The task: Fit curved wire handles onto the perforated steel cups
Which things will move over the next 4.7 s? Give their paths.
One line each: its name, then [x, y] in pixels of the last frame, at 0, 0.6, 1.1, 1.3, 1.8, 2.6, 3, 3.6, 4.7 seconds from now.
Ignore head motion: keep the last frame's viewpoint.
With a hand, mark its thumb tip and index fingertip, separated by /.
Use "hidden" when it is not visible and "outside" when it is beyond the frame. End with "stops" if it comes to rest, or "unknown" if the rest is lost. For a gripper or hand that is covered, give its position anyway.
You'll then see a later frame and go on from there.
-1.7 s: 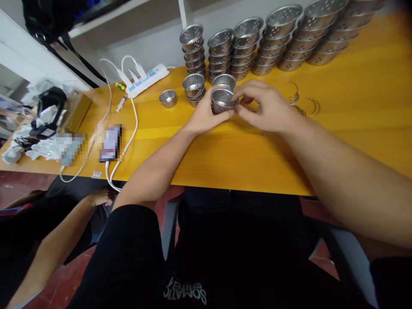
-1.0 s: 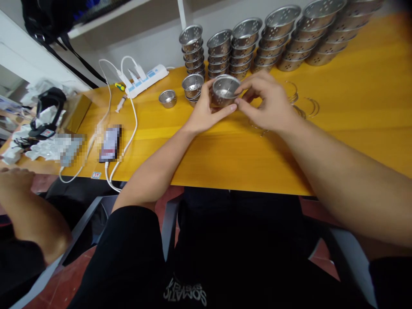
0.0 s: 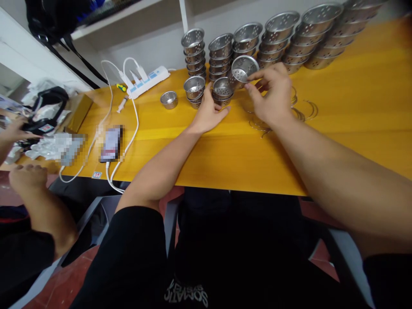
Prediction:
perforated steel cup: [245, 70] [235, 84] [234, 85] [226, 78] stops
perforated steel cup: [169, 100] [169, 100] [169, 100] [169, 100] [172, 99] [173, 71] [224, 101] [223, 99] [222, 96]
short stack of perforated steel cups: [222, 91] [230, 100] [230, 99] [226, 94] [222, 94] stops
curved wire handle: hidden hidden hidden hidden hidden hidden hidden [261, 109] [255, 90]
left hand: [231, 104]/[219, 79] [227, 107]/[222, 90] [228, 116]/[229, 114] [226, 107]/[222, 109] [167, 80]/[159, 80] [192, 78]/[167, 59] [235, 115]/[223, 87] [231, 113]/[220, 84] [233, 104]/[223, 78]
right hand: [243, 84]/[242, 81] [235, 92]/[237, 84] [235, 102]/[244, 81] [231, 107]/[238, 84] [233, 105]/[239, 84] [239, 103]/[233, 88] [265, 109]/[273, 111] [267, 105]/[266, 108] [249, 82]/[245, 83]

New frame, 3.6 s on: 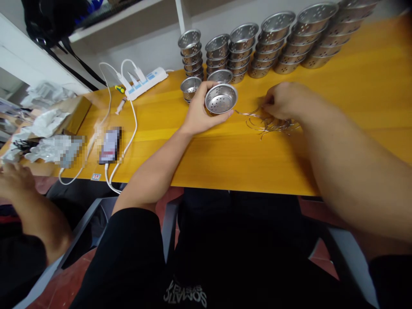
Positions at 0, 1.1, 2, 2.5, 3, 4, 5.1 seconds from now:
perforated steel cup: [221, 100] [220, 97] [231, 106] [231, 106] [229, 107] [225, 105] [222, 100]
curved wire handle: [259, 109] [252, 90] [236, 102] [236, 102] [234, 103] [227, 106] [225, 104]
left hand: [228, 113]/[218, 85] [231, 105]/[220, 78] [237, 125]/[232, 90] [237, 123]/[231, 89] [233, 122]/[232, 97] [233, 119]/[230, 93] [231, 110]/[230, 81]
right hand: [265, 105]/[264, 108] [246, 83]/[242, 83] [227, 92]/[226, 89] [228, 93]/[232, 95] [235, 96]/[232, 101] [224, 110]/[231, 101] [222, 116]/[218, 109]

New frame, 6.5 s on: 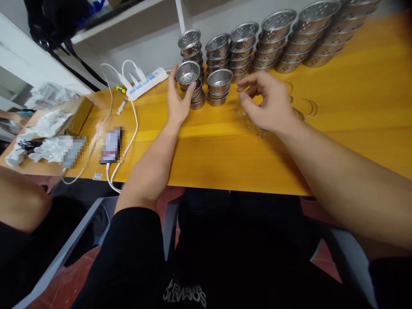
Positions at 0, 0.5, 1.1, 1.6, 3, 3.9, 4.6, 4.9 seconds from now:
perforated steel cup: [189, 40] [189, 40] [189, 40] [189, 40] [238, 86] [230, 108] [230, 105] [225, 107]
curved wire handle: hidden hidden hidden hidden hidden [250, 113] [257, 93] [253, 92]
left hand: [196, 82]/[178, 59] [204, 79]/[183, 62] [202, 84]/[182, 65] [167, 62]/[165, 53] [252, 97]/[239, 65] [235, 121]/[228, 97] [235, 118]/[227, 94] [241, 119]/[228, 97]
right hand: [231, 95]/[231, 88] [230, 95]/[230, 91] [229, 94]/[225, 91] [227, 98]/[227, 84] [248, 91]/[249, 93] [250, 114]/[247, 114] [249, 87]/[250, 87] [242, 87]/[245, 90]

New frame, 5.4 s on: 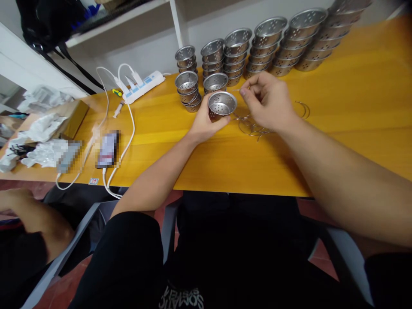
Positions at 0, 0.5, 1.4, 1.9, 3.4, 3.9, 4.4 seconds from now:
perforated steel cup: [222, 105] [224, 112] [228, 113] [225, 112] [221, 105] stops
curved wire handle: [241, 94] [235, 104] [231, 110] [228, 112] [227, 107] [225, 108] [223, 108]
left hand: [232, 116]/[222, 92] [240, 120]/[227, 97] [244, 126]/[229, 101] [237, 123]/[228, 102] [231, 115]/[219, 89] [227, 116]/[217, 90] [232, 112]/[223, 88]
right hand: [235, 91]/[236, 94] [225, 97]/[228, 101] [224, 97]/[224, 99] [227, 109]/[234, 107] [224, 110]/[226, 108] [227, 108]/[223, 109] [224, 115]/[218, 114]

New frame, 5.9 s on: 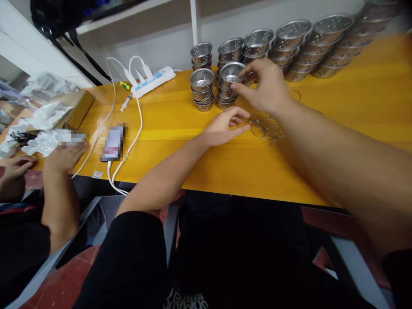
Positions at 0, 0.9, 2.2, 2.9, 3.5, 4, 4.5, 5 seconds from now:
perforated steel cup: [201, 52] [201, 52] [171, 67] [162, 65] [206, 78] [227, 113] [228, 114] [225, 111]
stack of perforated steel cups: [202, 62] [202, 62] [175, 79] [167, 75] [213, 99] [229, 127] stops
left hand: [246, 128]/[248, 119] [187, 40]/[180, 35] [182, 76]/[173, 72] [170, 79]/[160, 66] [221, 79]/[210, 72] [239, 129]/[232, 105] [239, 130]/[234, 104] [235, 127]/[229, 100]
right hand: [228, 89]/[236, 78] [267, 93]/[268, 83] [262, 95]/[260, 91] [261, 94]/[258, 93] [263, 108]/[259, 108] [262, 123]/[262, 126] [263, 132]/[268, 132] [261, 128]/[265, 129]

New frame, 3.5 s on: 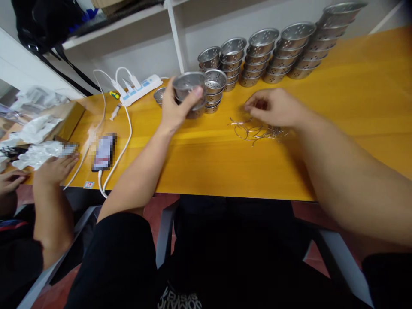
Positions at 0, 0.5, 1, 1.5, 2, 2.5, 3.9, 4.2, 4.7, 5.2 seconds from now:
perforated steel cup: [189, 87] [213, 118] [215, 118] [211, 115] [209, 111] [206, 111] [213, 108] [217, 112] [218, 114] [220, 116]
stack of perforated steel cups: [194, 106] [213, 132] [215, 134] [214, 134] [216, 133] [216, 133] [216, 133] [216, 133] [216, 133] hidden
curved wire handle: hidden hidden [243, 129] [242, 128] [242, 108] [243, 100] [242, 100] [232, 105] [229, 107] [222, 116]
left hand: [201, 88]/[192, 80] [224, 132]/[217, 110] [224, 134]/[219, 108] [220, 130]/[214, 105] [217, 127]/[208, 96] [219, 122]/[208, 99] [213, 126]/[210, 97] [219, 130]/[217, 101] [223, 131]/[219, 103] [233, 131]/[224, 102]
right hand: [247, 110]/[244, 111] [248, 125]/[248, 128] [249, 134]/[253, 133] [247, 130]/[250, 130] [243, 111]/[239, 111] [232, 100]/[236, 103] [233, 99]/[234, 103] [224, 101]/[226, 107] [222, 100]/[222, 107] [215, 107]/[221, 108]

